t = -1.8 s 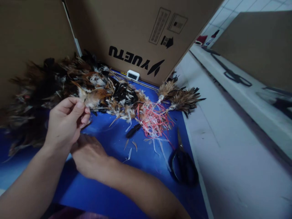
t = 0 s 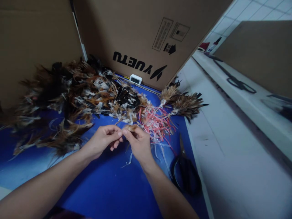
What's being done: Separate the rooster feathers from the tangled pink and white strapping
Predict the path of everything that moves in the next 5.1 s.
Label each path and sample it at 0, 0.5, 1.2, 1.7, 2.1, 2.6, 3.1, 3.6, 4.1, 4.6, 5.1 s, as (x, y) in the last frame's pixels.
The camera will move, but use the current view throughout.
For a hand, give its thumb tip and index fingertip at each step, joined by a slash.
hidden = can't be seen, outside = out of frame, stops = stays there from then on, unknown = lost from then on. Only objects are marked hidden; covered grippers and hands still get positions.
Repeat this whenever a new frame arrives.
tan feather bunch: (129, 128) (129, 128) (100, 102) (94, 99) (97, 100) (100, 100) (118, 116) (117, 116) (109, 109) (125, 128) (118, 117)
small brown and white feather tuft: hidden hidden (120, 112) (116, 134) (106, 145) stops
left hand: (125, 132)/(123, 137) (124, 131)/(121, 136) (103, 112)/(101, 114) (97, 110)/(95, 111) (99, 111)/(97, 112) (101, 112)/(101, 113) (115, 121)/(112, 126) (114, 121)/(112, 123) (108, 116)/(107, 118) (121, 131)/(118, 134) (113, 121)/(114, 124)
right hand: (124, 130)/(123, 132) (126, 130)/(124, 132) (120, 114)/(120, 116) (116, 128)/(115, 129) (115, 118)/(112, 113) (127, 113)/(126, 114) (143, 125)/(138, 121) (146, 124)/(141, 123) (137, 123)/(131, 119) (138, 122)/(135, 121) (132, 130)/(130, 132)

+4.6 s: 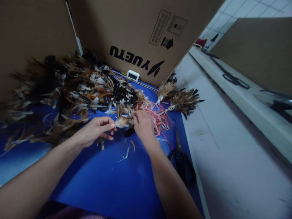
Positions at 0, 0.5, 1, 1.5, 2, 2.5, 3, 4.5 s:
tan feather bunch: (122, 122) (115, 111) (118, 113) (123, 118) (122, 117) (123, 117) (123, 118) (87, 91)
left hand: (117, 125)/(114, 128) (109, 116)/(110, 118) (112, 118)/(112, 121) (119, 123)/(116, 126) (119, 123)/(116, 127) (120, 124)/(117, 127) (121, 125)/(116, 129) (90, 103)/(85, 106)
right hand: (135, 117)/(132, 116) (129, 125)/(127, 128) (127, 127)/(128, 126) (127, 130)/(123, 130) (129, 126)/(125, 127) (127, 125)/(125, 124) (125, 125)/(123, 125) (99, 148)/(97, 148)

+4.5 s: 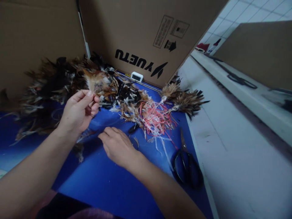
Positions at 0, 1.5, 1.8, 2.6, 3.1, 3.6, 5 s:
tan feather bunch: (95, 83) (134, 129) (135, 130) (135, 140) (136, 145) (136, 144) (128, 112)
thin whitish feather scrap: (130, 151) (130, 151) (130, 151) (130, 151) hidden hidden (134, 139)
left hand: (97, 95)/(93, 98) (133, 131)/(128, 133) (133, 132)/(129, 135) (125, 137)/(131, 138) (128, 143)/(132, 144) (126, 142)/(132, 144) (125, 118)/(120, 121)
right hand: (103, 141)/(101, 142) (135, 142)/(135, 144) (134, 141)/(135, 144) (141, 143)/(142, 146) (140, 147)/(141, 149) (141, 146)/(143, 148) (139, 141)/(140, 142)

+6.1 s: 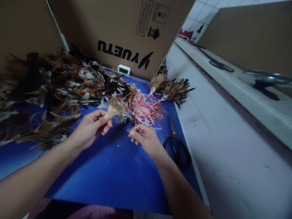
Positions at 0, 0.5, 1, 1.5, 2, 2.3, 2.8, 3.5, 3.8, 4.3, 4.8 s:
tan feather bunch: (116, 108) (123, 120) (126, 128) stops
left hand: (112, 117)/(108, 121) (120, 127)/(115, 131) (123, 131)/(121, 134) (125, 132)/(122, 136) (124, 133)/(121, 138) (125, 134)/(122, 139) (125, 134)/(122, 140) (125, 134)/(122, 139) (125, 133)/(121, 138) (125, 133)/(121, 138) (124, 131)/(120, 136)
right hand: (129, 133)/(132, 134) (132, 129)/(137, 125) (131, 130)/(136, 127) (131, 133)/(130, 131) (130, 134)/(129, 132) (129, 134)/(129, 132) (128, 134)/(130, 131) (129, 134)/(130, 133) (131, 133)/(130, 134) (129, 135)/(127, 134) (118, 139)/(122, 130)

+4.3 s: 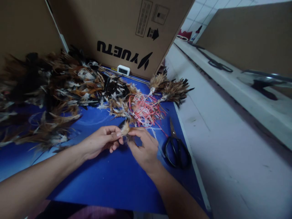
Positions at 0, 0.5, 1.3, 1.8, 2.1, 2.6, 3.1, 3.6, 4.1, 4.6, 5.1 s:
tan feather bunch: (126, 130) (126, 129) (132, 134) (132, 135) (131, 134) (120, 127) (116, 110) (117, 114) (127, 134) stops
left hand: (125, 133)/(121, 139) (124, 132)/(120, 136) (125, 134)/(122, 140) (125, 135)/(120, 143) (125, 135)/(121, 143) (116, 124)/(115, 130) (112, 115)/(109, 123) (113, 118)/(110, 126) (117, 130)/(118, 135) (116, 137)/(121, 138) (117, 139)/(123, 138)
right hand: (129, 135)/(127, 134) (118, 139)/(122, 130) (121, 134)/(124, 138) (121, 137)/(124, 140) (121, 136)/(123, 136) (120, 140)/(120, 136) (138, 129)/(137, 131) (141, 122)/(143, 122) (143, 122)/(145, 119) (137, 128)/(138, 130) (128, 134)/(128, 136)

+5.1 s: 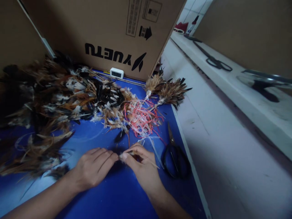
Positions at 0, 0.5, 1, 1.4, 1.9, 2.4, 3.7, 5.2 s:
tan feather bunch: (124, 156) (124, 156) (124, 156) (117, 142) (113, 138) (110, 134) (118, 140) (124, 163)
brown feather tuft with white base: hidden hidden hidden (124, 127) (124, 127) (124, 127) (129, 150) (123, 137)
left hand: (112, 162)/(118, 159) (111, 163)/(118, 158) (112, 157)/(118, 156) (110, 143)/(109, 150) (110, 146)/(107, 150) (107, 142)/(103, 150) (112, 146)/(109, 152) (116, 156)/(116, 163)
right hand: (124, 155)/(124, 157) (123, 154)/(125, 159) (129, 150)/(130, 160) (152, 136)/(145, 143) (135, 139)/(132, 139) (135, 139)/(134, 141) (134, 154)/(130, 150) (133, 158)/(129, 164)

